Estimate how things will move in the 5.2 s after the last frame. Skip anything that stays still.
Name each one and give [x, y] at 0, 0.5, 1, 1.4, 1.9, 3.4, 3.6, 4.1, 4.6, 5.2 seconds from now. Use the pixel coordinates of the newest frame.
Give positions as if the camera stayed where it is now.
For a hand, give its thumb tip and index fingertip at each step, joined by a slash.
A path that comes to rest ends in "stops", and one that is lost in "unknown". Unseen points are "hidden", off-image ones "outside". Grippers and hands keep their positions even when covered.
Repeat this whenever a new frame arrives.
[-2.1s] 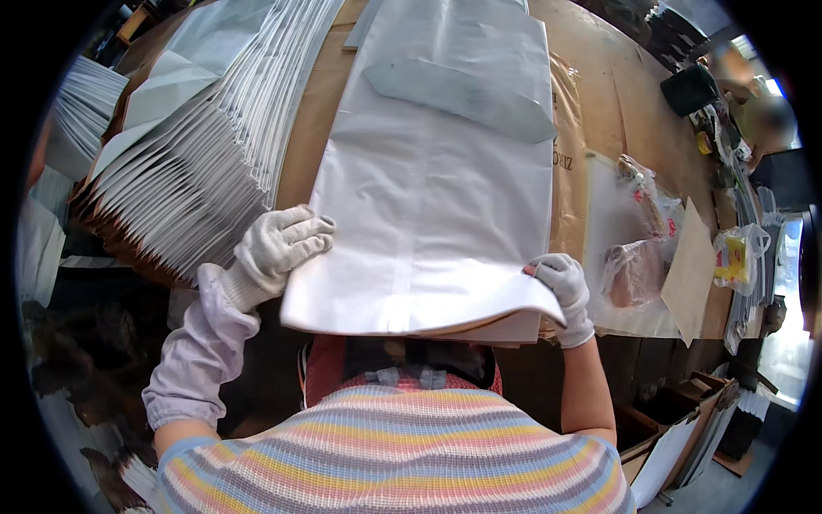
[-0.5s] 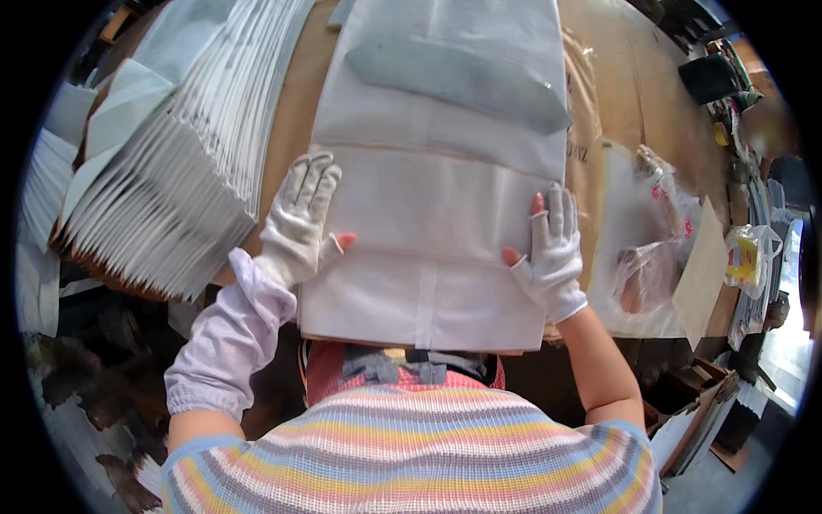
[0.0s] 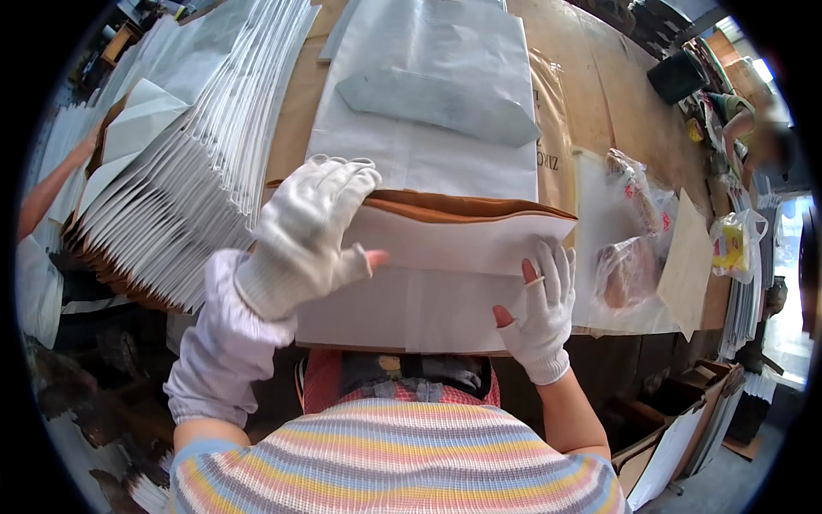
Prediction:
white paper sack with brown lining: [426, 157] [440, 176] [427, 214] [429, 195] [429, 190] [400, 185] [411, 179] [412, 183] [405, 163] [393, 164]
flat metal template plate: [439, 107] [439, 107] [439, 107] [439, 107] [439, 107] [439, 107] [439, 107] [426, 96] [396, 265] [389, 263]
left hand: [377, 249]/[376, 172] [385, 180]/[382, 137] [406, 320]/[423, 297] [442, 292]/[458, 260] [432, 241]/[426, 209] [358, 280]/[340, 224] [361, 280]/[348, 221] [376, 298]/[375, 224] [344, 298]/[291, 235] [347, 310]/[344, 271]
right hand: [499, 310]/[522, 265] [429, 327]/[422, 314] [574, 291]/[523, 247] [486, 284]/[496, 234] [466, 280]/[481, 235] [412, 236]/[413, 227] [395, 205]/[393, 173] [467, 112]/[484, 88] [482, 246]/[480, 240] [463, 240]/[458, 231]

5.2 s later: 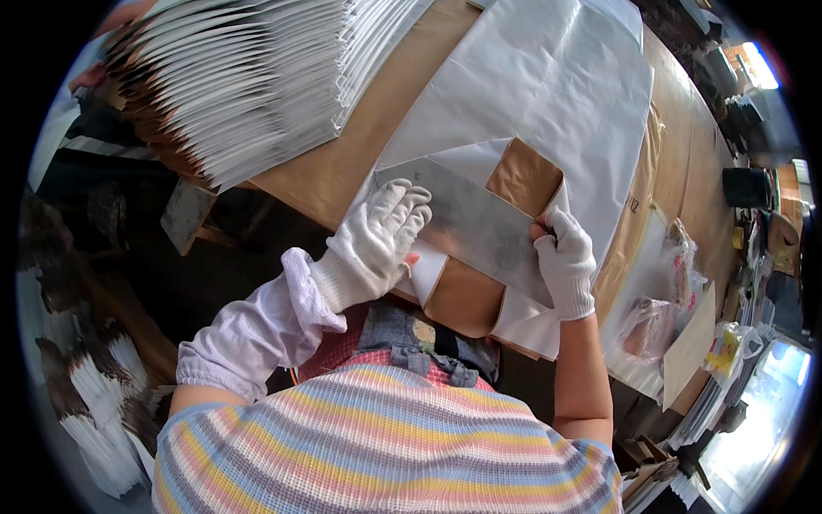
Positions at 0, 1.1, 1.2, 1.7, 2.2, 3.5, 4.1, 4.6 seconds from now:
white paper sack with brown lining: [520, 135] [552, 164] [545, 158] [533, 151] [535, 127] [546, 132] outside outside
flat metal template plate: [469, 225] [484, 238] [480, 236] [480, 215] [491, 200] hidden [617, 172] [617, 172]
left hand: [402, 253]/[422, 212] [378, 252]/[412, 217] [383, 254]/[416, 216] [412, 230]/[413, 220] [442, 187]/[450, 154] [426, 104]/[439, 94] [139, 81]/[142, 77] [355, 160]/[361, 116]
right hand: [542, 235]/[542, 225] [478, 255]/[504, 214] [486, 254]/[502, 221] [518, 288]/[533, 284] [532, 236]/[546, 215] [559, 272]/[560, 263] [313, 34]/[310, 11] [563, 281]/[591, 272]

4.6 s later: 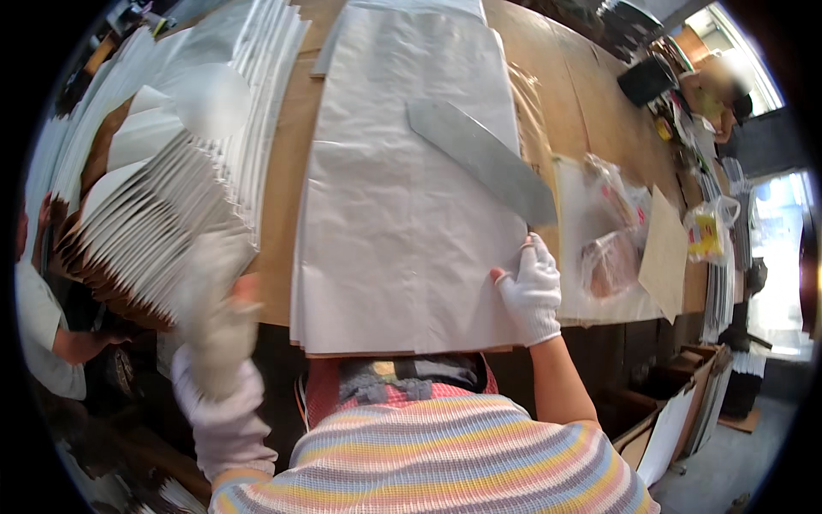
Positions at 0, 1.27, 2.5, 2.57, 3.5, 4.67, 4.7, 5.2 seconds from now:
white paper sack with brown lining: [411, 199] [406, 173] [409, 167] [404, 166] [415, 162] [433, 218] [431, 217] [428, 197]
left hand: [249, 273]/[238, 237] [306, 236]/[296, 248] [400, 268]/[420, 213] [400, 272]/[418, 213] [389, 230]/[371, 157] [389, 340]/[395, 307] [391, 337]/[403, 307] [428, 284]/[434, 250]
right hand: [498, 270]/[520, 248] [512, 246]/[514, 247] [384, 253]/[382, 205] [394, 258]/[389, 208] [477, 259]/[499, 202] [556, 285]/[510, 249] [557, 281]/[508, 247] [469, 283]/[479, 237]

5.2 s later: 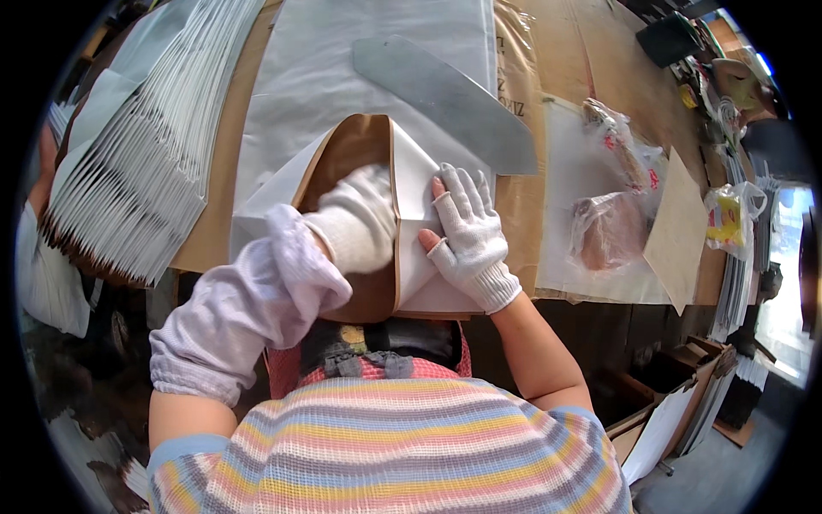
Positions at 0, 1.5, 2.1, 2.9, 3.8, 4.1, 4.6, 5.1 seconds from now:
white paper sack with brown lining: [372, 135] [310, 131] [302, 136] [331, 148] [302, 117] [306, 119] [339, 121] [354, 120]
flat metal template plate: [447, 100] [447, 100] [447, 100] [413, 78] [348, 215] [344, 217] [350, 216] [353, 218]
left hand: [383, 235]/[397, 197] [203, 220]/[247, 183] [295, 243]/[276, 182] [315, 245]/[290, 184] [295, 269]/[291, 229] [298, 270]/[290, 230] [288, 269]/[284, 227] [286, 283]/[292, 235]
right hand: [427, 236]/[439, 181] [301, 236]/[290, 239] [302, 246]/[292, 226] [397, 114]/[418, 80] [424, 184]/[422, 178] [414, 183]/[415, 177] [390, 203]/[390, 180] [380, 238]/[371, 206]

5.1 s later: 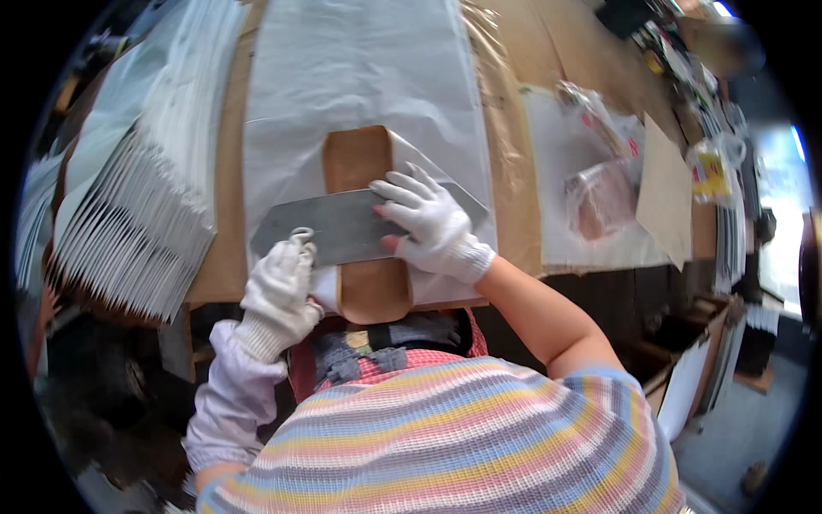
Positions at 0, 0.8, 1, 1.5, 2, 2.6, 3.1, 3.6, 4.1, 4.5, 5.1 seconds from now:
white paper sack with brown lining: [363, 128] [354, 117] [353, 109] [347, 110] [353, 119] [321, 113] [95, 128] [102, 115] stops
white paper sack with brown lining: hidden [381, 281] [381, 281] [381, 281] [381, 281] [381, 281] [381, 281] [381, 281] [376, 150] [367, 142] [369, 116]
flat metal template plate: [366, 224] [370, 186] [374, 197] [363, 215] [359, 222] [447, 93] stops
left hand: [306, 296]/[308, 248] [316, 208]/[293, 156] [319, 207]/[324, 180] [353, 240]/[343, 181] [280, 241]/[269, 229] [230, 193]/[230, 182] [47, 208]/[48, 209] [60, 315]/[46, 280] [278, 220]/[280, 192] [262, 219]/[261, 194] [269, 188]/[261, 200]
right hand: [394, 239]/[382, 210] [420, 203]/[452, 156] [419, 194]/[416, 180] [416, 232]/[413, 182] [420, 230]/[430, 188] [470, 208]/[461, 193] [148, 119]/[141, 105] [427, 214]/[437, 175] [504, 188]/[505, 179] [485, 219]/[489, 216] [490, 182]/[495, 179]

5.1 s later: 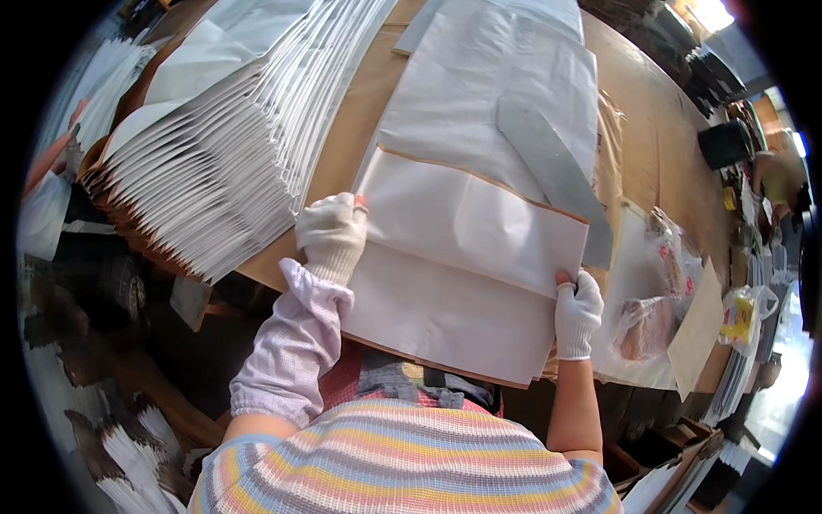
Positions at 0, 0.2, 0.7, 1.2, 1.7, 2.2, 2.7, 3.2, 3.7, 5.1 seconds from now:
white paper sack with brown lining: [482, 173] [484, 170] [484, 168] [479, 178] [491, 169] [492, 191] [483, 215] [479, 202] [477, 205] [468, 207]
left hand: [361, 200]/[348, 208] [360, 201]/[349, 208] [357, 196]/[352, 161] [389, 250]/[388, 180] [448, 246]/[455, 174] [433, 246]/[458, 187] [425, 327]/[431, 300] [485, 308]/[493, 281] [487, 220]/[490, 182] [342, 258]/[348, 243]
right hand: [561, 277]/[566, 275] [562, 281]/[569, 272] [498, 265]/[520, 219] [519, 279]/[555, 228] [532, 318]/[560, 279] [481, 299]/[491, 267] [595, 331]/[562, 280] [537, 299]/[549, 257] [505, 293]/[528, 256] [418, 284]/[399, 270]

